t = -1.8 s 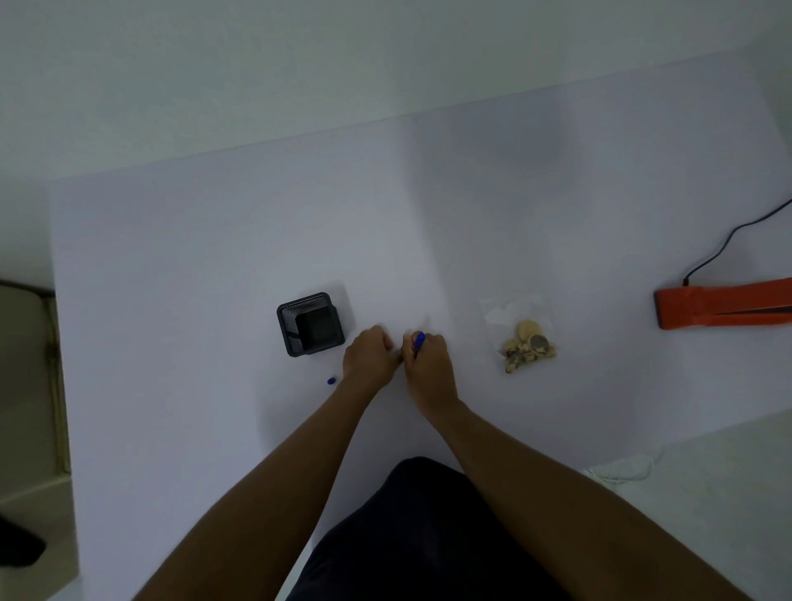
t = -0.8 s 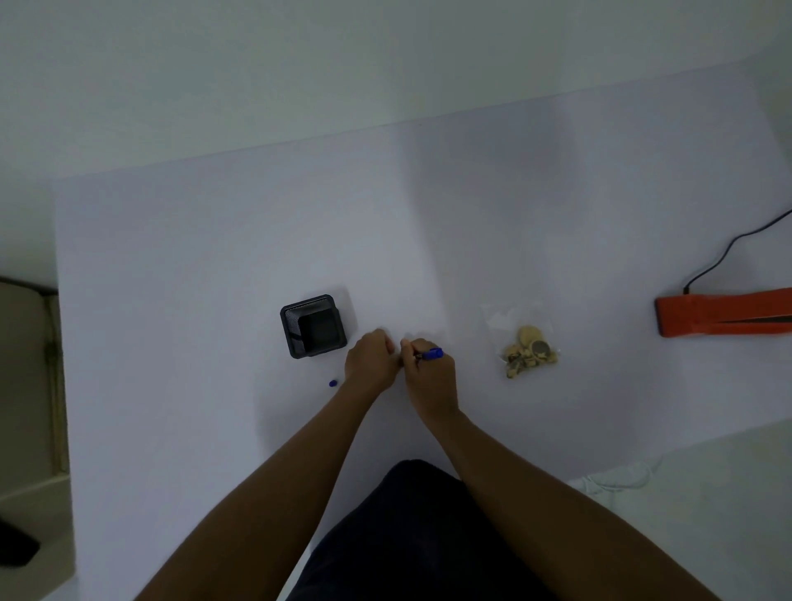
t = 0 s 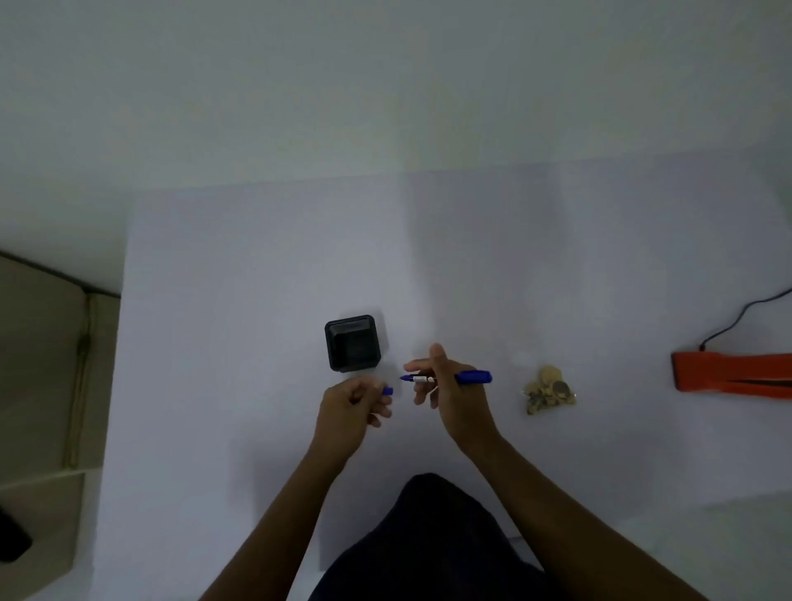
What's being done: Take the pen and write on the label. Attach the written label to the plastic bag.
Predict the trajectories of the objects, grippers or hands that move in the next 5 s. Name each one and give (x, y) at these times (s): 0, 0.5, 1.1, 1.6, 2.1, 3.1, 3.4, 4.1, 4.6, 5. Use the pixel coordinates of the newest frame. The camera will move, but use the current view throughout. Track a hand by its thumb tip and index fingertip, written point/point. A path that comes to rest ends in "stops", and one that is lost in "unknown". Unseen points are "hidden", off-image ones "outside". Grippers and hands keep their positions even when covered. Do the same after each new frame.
blue marker pen: (447, 378) (432, 343) (437, 333) (351, 310) (352, 351) (332, 233) stops
small blue pen cap: (387, 392) (365, 367) (376, 354) (290, 306) (331, 340) (320, 217) stops
black mesh pen holder: (353, 343) (353, 343) (353, 343) (353, 343) (353, 343) (343, 241) stops
left hand: (373, 385)/(385, 394) (350, 363)/(371, 364) (357, 342)/(381, 355) (267, 288)/(285, 322) (321, 318)/(315, 342) (323, 236)/(328, 242) (345, 238)/(331, 228) (464, 376)/(448, 381) (447, 381)/(448, 387) (466, 384)/(453, 386)
right hand: (433, 352)/(409, 370) (402, 319)/(392, 351) (402, 309)/(389, 345) (327, 340)/(339, 332) (376, 352)/(377, 349) (362, 249)/(362, 244) (398, 263)/(387, 256) (486, 389)/(472, 373) (483, 385)/(470, 374) (484, 394)/(465, 374)

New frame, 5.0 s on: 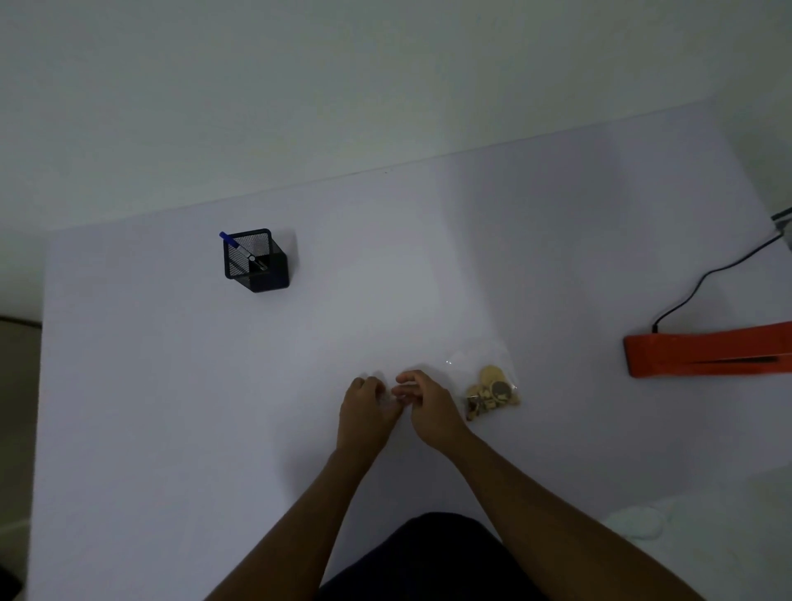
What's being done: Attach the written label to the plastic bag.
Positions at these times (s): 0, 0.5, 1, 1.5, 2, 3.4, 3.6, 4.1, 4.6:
small white written label: hidden (382, 389) (417, 387) (476, 357) (480, 353) (482, 360) stops
left hand: (397, 397)/(385, 400) (370, 388)/(372, 383) (399, 398)/(406, 391) (459, 363)/(447, 358) (466, 358)/(466, 368) (469, 365)/(466, 373) (468, 364)/(458, 372) (479, 353)/(464, 369) (464, 358)/(456, 370)
right hand: (420, 404)/(398, 385) (417, 403)/(398, 386) (425, 372)/(418, 389) (485, 361)/(483, 362) (485, 355)/(486, 358) (493, 362)/(497, 359) (494, 362)/(497, 359) (482, 355)/(499, 357) (504, 357)/(508, 357)

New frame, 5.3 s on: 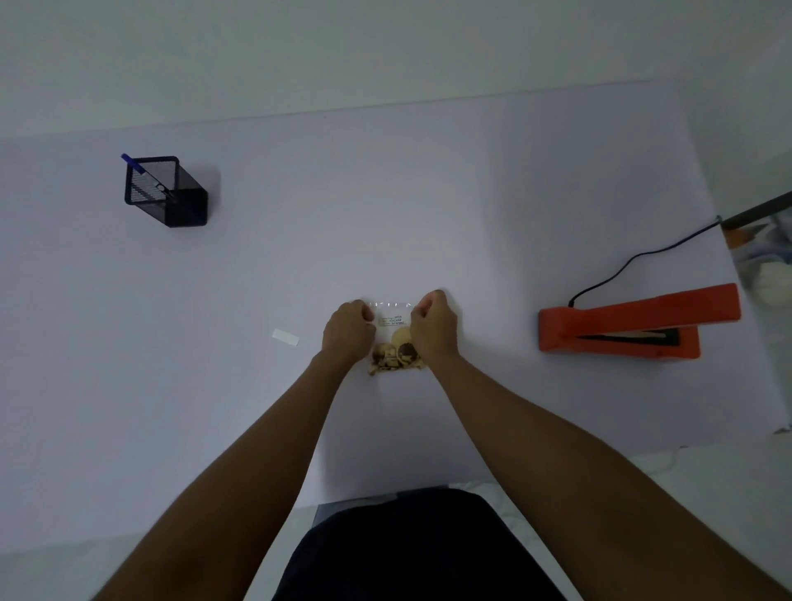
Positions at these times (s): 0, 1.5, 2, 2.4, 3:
small white written label: (392, 321) (358, 202) stops
clear plastic bag of buttons: (395, 343) (363, 220) stops
orange heat sealer: (631, 326) (631, 326) (631, 326) (646, 328) (609, 249)
left hand: (364, 324)/(369, 322) (352, 229)/(325, 220) (499, 298)/(477, 289) (595, 320)/(569, 353) (581, 243)/(552, 265)
right hand: (424, 313)/(422, 311) (395, 234)/(404, 231) (510, 337)/(506, 335) (649, 382)/(671, 372) (649, 304)/(655, 280)

